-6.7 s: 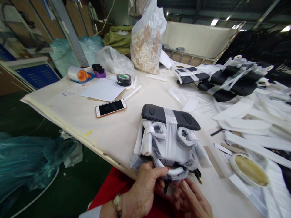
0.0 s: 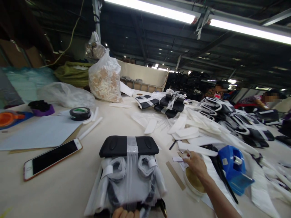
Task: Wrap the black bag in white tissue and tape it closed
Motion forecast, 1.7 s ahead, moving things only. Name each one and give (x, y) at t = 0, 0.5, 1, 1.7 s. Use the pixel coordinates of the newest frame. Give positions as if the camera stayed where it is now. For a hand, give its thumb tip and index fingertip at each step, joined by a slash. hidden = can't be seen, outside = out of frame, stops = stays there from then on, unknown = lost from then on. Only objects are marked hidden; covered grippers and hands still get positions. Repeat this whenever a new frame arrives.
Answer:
translucent tissue strip: hidden outside outside (140, 217)
small piece of clear tape: (183, 155) (195, 168) (144, 214) (143, 215)
right hand: (185, 158)/(186, 156) (196, 165)/(187, 171) outside outside/(135, 214)

